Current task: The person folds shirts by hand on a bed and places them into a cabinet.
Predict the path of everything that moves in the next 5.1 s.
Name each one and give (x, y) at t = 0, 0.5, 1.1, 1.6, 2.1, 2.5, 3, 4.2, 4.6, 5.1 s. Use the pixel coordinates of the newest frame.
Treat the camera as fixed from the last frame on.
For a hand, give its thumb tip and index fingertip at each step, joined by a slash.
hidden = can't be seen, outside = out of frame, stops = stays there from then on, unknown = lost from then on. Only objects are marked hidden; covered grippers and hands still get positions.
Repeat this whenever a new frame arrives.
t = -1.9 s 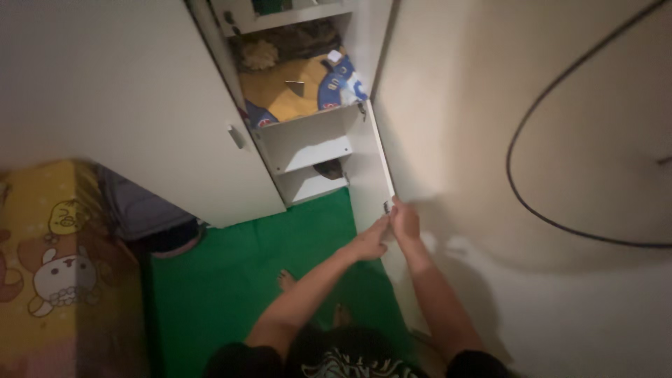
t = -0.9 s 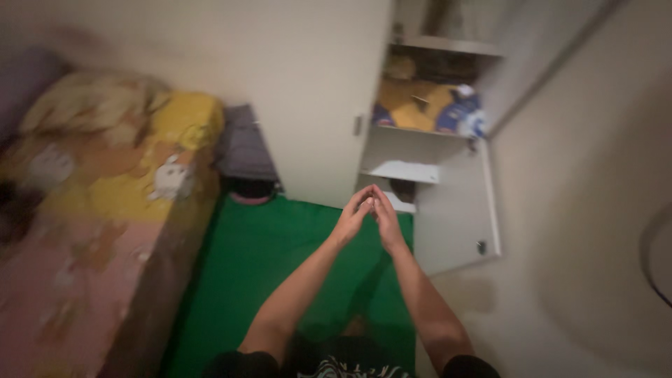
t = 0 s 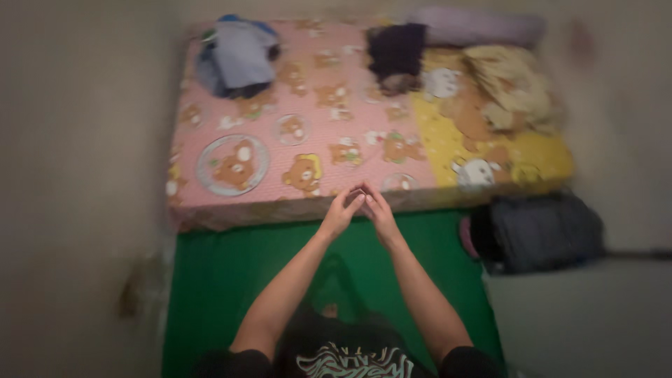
blue and grey collared shirt: (242, 55) (242, 55) (242, 55) (242, 55) (242, 55) (242, 55) (242, 55) (329, 98) (351, 44) (373, 61)
left hand: (361, 198)/(362, 185) (309, 184)/(306, 172) (355, 159)/(350, 149) (375, 128)/(372, 122) (371, 98)/(370, 96) (343, 101)/(342, 102) (302, 82)/(299, 81) (298, 82)/(314, 91) (364, 61)/(358, 55) (384, 106)/(378, 101)
right hand: (369, 197)/(365, 183) (316, 181)/(309, 171) (363, 156)/(355, 146) (383, 125)/(376, 121) (378, 101)/(372, 100) (347, 95)/(342, 97) (306, 83)/(301, 89) (340, 88)/(334, 91) (393, 58)/(386, 64) (381, 66)/(375, 65)

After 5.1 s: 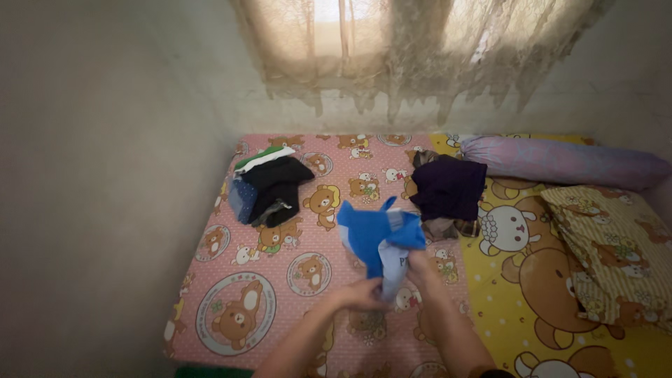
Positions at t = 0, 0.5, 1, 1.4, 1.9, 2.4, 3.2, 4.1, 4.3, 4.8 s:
blue and grey collared shirt: (382, 239) (370, 314) (335, 321) (314, 335) (309, 343) (344, 340) (344, 338) (352, 255) (360, 216) (356, 236)
left hand: (389, 311)/(388, 286) (346, 316)/(340, 277) (307, 294)/(297, 268) (307, 322)/(294, 282) (222, 311)/(218, 274) (308, 304)/(321, 280) (295, 322)/(288, 289) (291, 209)/(296, 206) (296, 182)/(297, 176) (283, 218)/(280, 213)
right hand: (397, 236)/(391, 231) (376, 283)/(370, 269) (436, 291)/(419, 280) (336, 338)/(340, 294) (370, 301)/(368, 287) (371, 356)/(386, 291) (420, 299)/(441, 307) (437, 219)/(433, 215) (444, 184)/(442, 181) (439, 232)/(443, 225)

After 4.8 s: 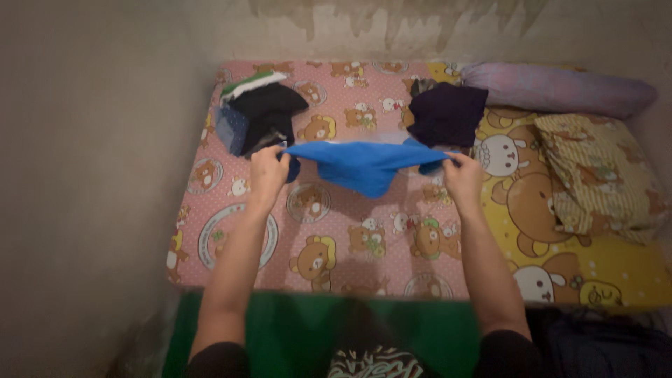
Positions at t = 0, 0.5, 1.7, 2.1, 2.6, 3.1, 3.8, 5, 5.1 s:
blue and grey collared shirt: (364, 165) (356, 227) (352, 215) (349, 217) (351, 210) (351, 206) (354, 199) (337, 205) (338, 201)
left hand: (289, 150)/(285, 145) (280, 167)/(275, 161) (304, 261)/(294, 256) (297, 272)/(289, 266) (330, 231)/(322, 219) (370, 184)/(369, 165) (390, 161)/(390, 160) (309, 168)/(305, 166) (290, 170)/(285, 169)
right hand: (445, 158)/(448, 152) (453, 181)/(454, 176) (399, 265)/(408, 260) (405, 278)/(411, 279) (419, 243)/(422, 243) (409, 180)/(406, 181) (414, 187)/(416, 185) (335, 273)/(341, 262) (324, 247)/(331, 238)

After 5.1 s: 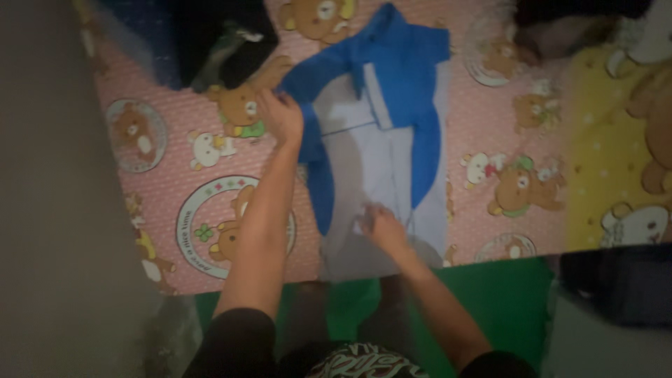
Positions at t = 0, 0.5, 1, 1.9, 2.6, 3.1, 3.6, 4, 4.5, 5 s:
blue and grey collared shirt: (376, 145) (378, 144) (382, 145) (394, 145) (400, 143) (401, 152) (398, 156) (412, 152) (402, 104) (397, 133)
left hand: (284, 94)/(274, 93) (312, 128)/(295, 114) (320, 139)/(317, 139) (373, 78)/(358, 62) (397, 218)/(381, 202) (413, 257)/(409, 243) (374, 241)/(362, 238) (380, 228)/(380, 204) (366, 174)/(357, 169) (371, 203)/(366, 197)
right hand: (362, 224)/(370, 206) (296, 143)/(307, 109) (319, 136)/(322, 111) (391, 90)/(395, 90) (402, 184)/(396, 190) (402, 214)/(398, 208) (433, 235)/(439, 228) (448, 216)/(439, 202) (440, 174)/(442, 175) (441, 202)/(438, 195)

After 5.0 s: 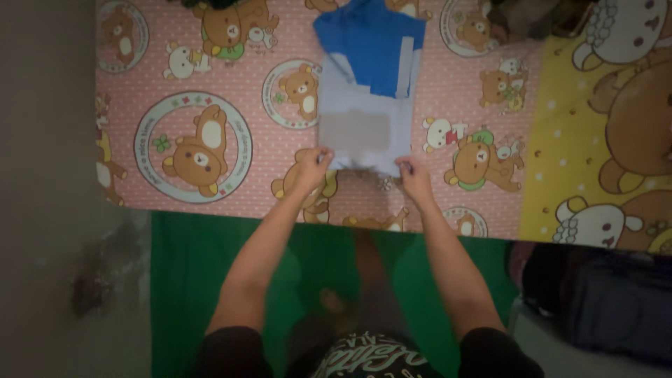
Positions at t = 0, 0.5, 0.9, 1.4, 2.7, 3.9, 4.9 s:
blue and grey collared shirt: (368, 89) (377, 116) (375, 95) (371, 96) (371, 107) (399, 97) (369, 127)
left hand: (332, 154)/(330, 149) (330, 164)/(333, 154) (334, 54)/(326, 54) (331, 79)/(330, 86) (343, 132)/(340, 129) (375, 85)/(373, 83) (321, 117)/(334, 97)
right hand: (401, 167)/(400, 161) (424, 179)/(423, 166) (426, 65)/(438, 60) (406, 92)/(407, 93) (382, 133)/(389, 131) (439, 90)/(425, 92) (425, 140)/(411, 117)

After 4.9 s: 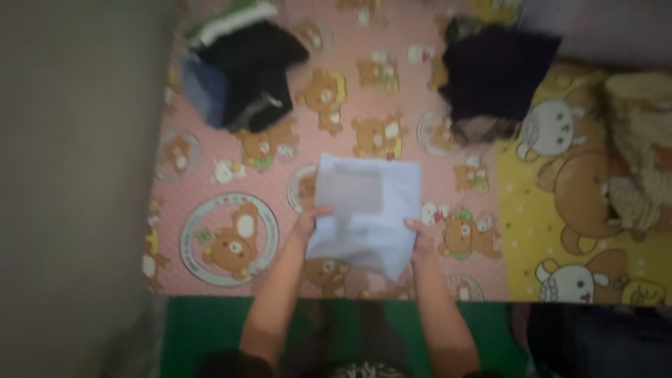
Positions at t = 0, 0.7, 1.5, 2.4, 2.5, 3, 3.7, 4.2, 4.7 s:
blue and grey collared shirt: (365, 214) (319, 284) (274, 344) outside outside outside outside outside outside
left hand: (329, 210)/(337, 194) (257, 303)/(286, 280) outside/(243, 359) outside outside outside outside outside outside
right hand: (408, 221)/(395, 204) (377, 274)/(355, 248) (313, 295)/(280, 283) outside outside outside outside outside outside

